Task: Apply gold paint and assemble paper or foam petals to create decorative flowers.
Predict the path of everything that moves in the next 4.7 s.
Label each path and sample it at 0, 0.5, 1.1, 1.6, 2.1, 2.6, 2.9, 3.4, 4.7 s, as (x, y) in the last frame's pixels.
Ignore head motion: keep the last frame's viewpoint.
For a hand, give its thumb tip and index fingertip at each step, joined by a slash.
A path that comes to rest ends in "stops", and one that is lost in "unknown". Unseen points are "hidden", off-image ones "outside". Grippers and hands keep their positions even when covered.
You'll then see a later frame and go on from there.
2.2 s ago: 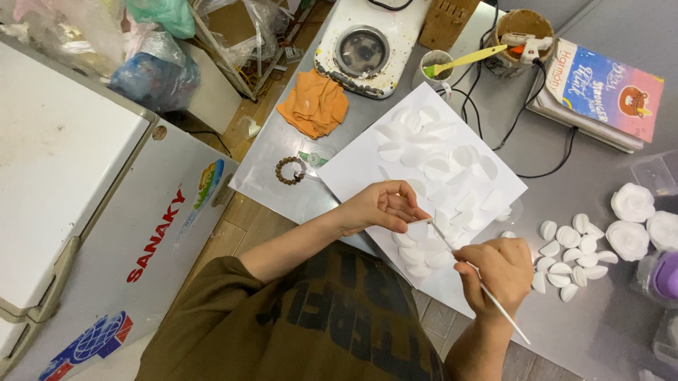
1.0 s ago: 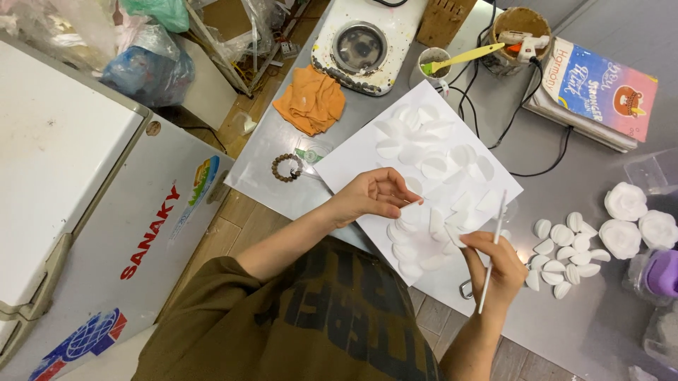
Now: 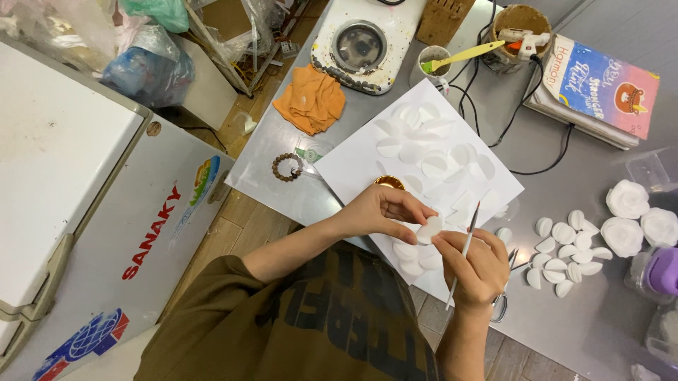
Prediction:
thin white paintbrush: (463, 255) (468, 261) (465, 240) (435, 221) (465, 230) (459, 245) (462, 248) (471, 246) (430, 207)
white folded petal stack: (429, 230) (431, 242) (430, 226) (397, 185) (396, 194) (402, 205) (401, 208) (404, 209) (389, 197)
left hand: (411, 240)/(422, 223) (423, 248)/(428, 235) (425, 226)/(425, 219) (391, 178)/(390, 173) (391, 187)/(393, 186) (400, 196)/(401, 194) (400, 199)/(402, 197) (401, 200)/(400, 198) (384, 186)/(387, 185)
right hand: (443, 232)/(439, 237) (435, 239)/(443, 244) (433, 225)/(443, 222) (446, 203)/(422, 195) (460, 213)/(446, 202) (449, 232)/(444, 221) (448, 243)/(438, 235) (482, 258)/(451, 228) (411, 190)/(407, 194)

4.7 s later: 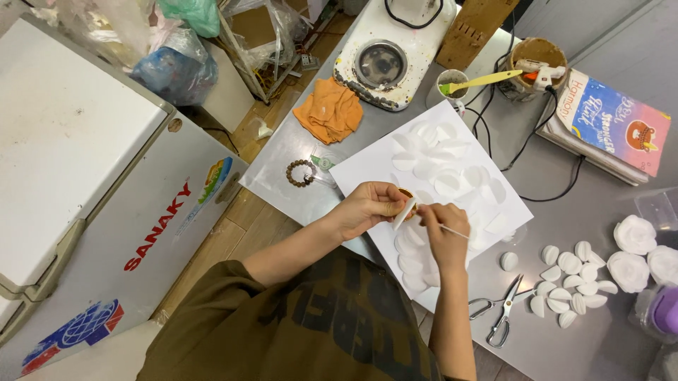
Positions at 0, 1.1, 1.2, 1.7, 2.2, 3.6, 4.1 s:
thin white paintbrush: (443, 225) (484, 254) (463, 253) (507, 290) (531, 300) (523, 265) (513, 262)
white folded petal stack: (404, 213) (430, 212) (442, 223) (496, 261) (520, 265) (498, 225) (484, 223)
white half-round petal: hidden hidden hidden hidden (476, 173) (499, 219) hidden
left hand: (400, 202)/(403, 200) (421, 212)/(430, 201) (429, 224)/(433, 214) (465, 249)/(468, 237) (477, 174)/(476, 169) (485, 220)/(479, 221) (484, 218)/(489, 212)
right hand: (425, 208)/(421, 211) (491, 268)/(466, 237) (452, 248)/(450, 236) (500, 269)/(505, 270) (525, 276)/(527, 277) (503, 233)/(509, 234) (491, 234)/(497, 233)

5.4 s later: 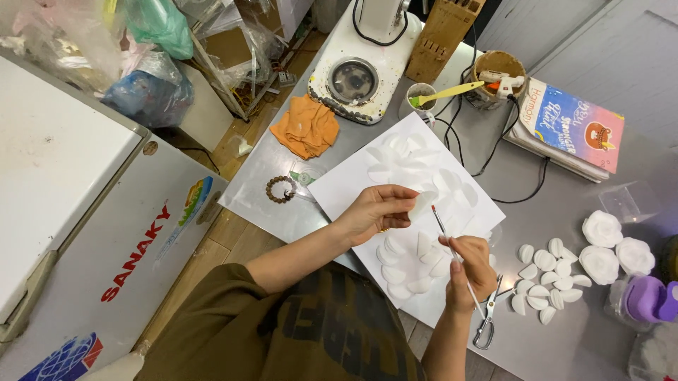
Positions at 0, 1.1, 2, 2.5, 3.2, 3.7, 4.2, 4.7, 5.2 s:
thin white paintbrush: (459, 262) (466, 276) (446, 255) (515, 294) (497, 262) (496, 264) (489, 266) (473, 254) (477, 260)
white folded petal stack: (423, 204) (412, 222) (421, 235) (505, 273) (476, 233) (473, 240) (458, 242) (454, 246) (458, 241)
white half-round petal: hidden hidden hidden (441, 188) (477, 223) (472, 234) hidden hidden hidden
left hand: (408, 202)/(416, 198) (399, 218)/(407, 212) (410, 237)/(419, 229) (438, 192)/(436, 189) (464, 226)/(457, 225) (462, 244)/(461, 238) (456, 246)/(460, 238) (446, 263)/(465, 239) (452, 239)/(464, 230)
right hand: (450, 259)/(452, 238) (471, 273)/(470, 260) (407, 266)/(424, 242) (511, 280)/(513, 277) (479, 239)/(483, 240) (475, 243)/(481, 244) (462, 250)/(469, 251) (457, 249)/(462, 251) (455, 251)/(461, 254)

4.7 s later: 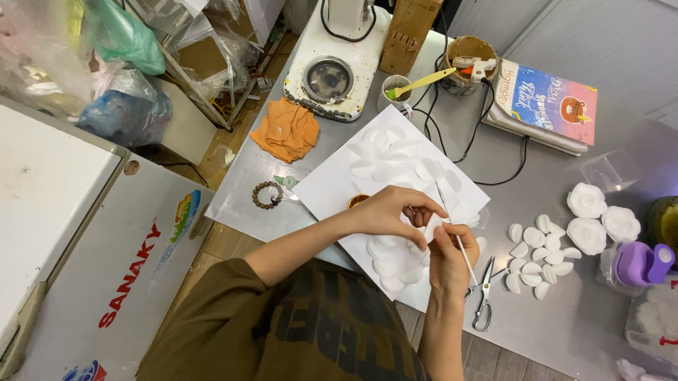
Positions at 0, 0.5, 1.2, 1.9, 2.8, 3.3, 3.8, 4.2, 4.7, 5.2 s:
thin white paintbrush: (456, 233) (459, 239) (457, 247) (518, 297) (481, 274) (483, 251) (482, 257) (472, 264) (497, 266) (379, 221)
white folded petal stack: (434, 228) (438, 222) (435, 244) (509, 270) hidden hidden hidden hidden hidden hidden
white folded petal stack: (481, 244) (481, 244) (481, 244) (481, 244) (475, 240) (475, 242) (474, 245) (459, 255) stops
left hand: (426, 244)/(442, 219) (429, 220)/(441, 210) (416, 272)/(447, 227) (352, 241)/(370, 188) (336, 215)/(319, 162) (319, 195)/(316, 174) (405, 149)/(409, 145) (412, 154)/(416, 145) (403, 143)/(398, 138) (396, 139)/(388, 136)
right hand: (439, 230)/(444, 231) (437, 232)/(443, 234) (448, 256)/(447, 251) (513, 267)/(520, 277) (472, 250)/(479, 259) (463, 245)/(487, 239) (473, 248)/(482, 243) (462, 253)/(467, 251) (509, 258)/(497, 261) (362, 209)/(372, 213)

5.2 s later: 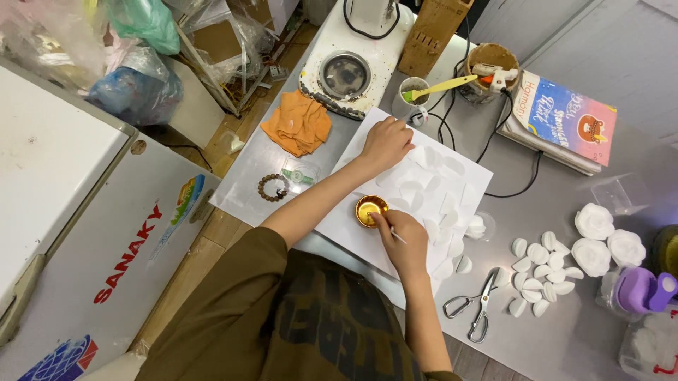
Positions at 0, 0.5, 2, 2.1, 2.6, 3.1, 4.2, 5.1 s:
thin white paintbrush: (390, 230) (520, 304) (508, 302) (492, 295) (462, 326) (441, 320) (525, 306) (466, 281)
white folded petal stack: (464, 265) (464, 265) (478, 281) (458, 276) (446, 249) (447, 247) (496, 294) (429, 262)
left hand: (412, 146)/(405, 143) (371, 185)/(364, 176) (432, 284)/(445, 267) (441, 285)/(446, 265) (428, 257)/(417, 255) (428, 256)/(416, 253) (435, 263)/(432, 248) (427, 254)/(440, 241)
right hand: (373, 216)/(383, 221) (530, 288)/(517, 276) (483, 288)/(501, 284) (462, 289)/(484, 284) (473, 333)/(469, 307) (444, 319)/(444, 300) (519, 305)/(525, 302) (440, 264)/(453, 256)

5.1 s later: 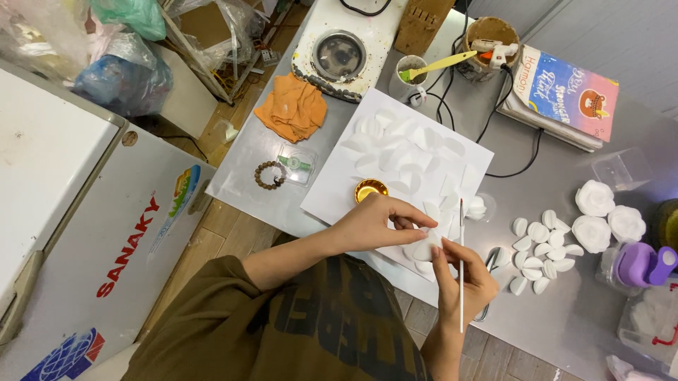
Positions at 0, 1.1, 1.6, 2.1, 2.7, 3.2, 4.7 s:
thin white paintbrush: (461, 265) (456, 262) (459, 257) (456, 259) (457, 257) (458, 260) (441, 210)
white folded petal stack: (423, 247) (428, 236) (432, 245) (436, 249) (437, 252) (436, 254) (485, 247)
left hand: (420, 239)/(433, 226) (426, 247)/(432, 229) (426, 250)/(440, 233) (430, 263)/(443, 238) (418, 280)/(448, 236) (419, 267)/(442, 239) (370, 189)/(371, 176)
right hand: (434, 248)/(447, 240) (427, 246)/(439, 243) (440, 250)/(447, 242) (443, 252)/(448, 246) (450, 270)/(449, 256) (448, 268)/(449, 262) (416, 197)/(424, 202)

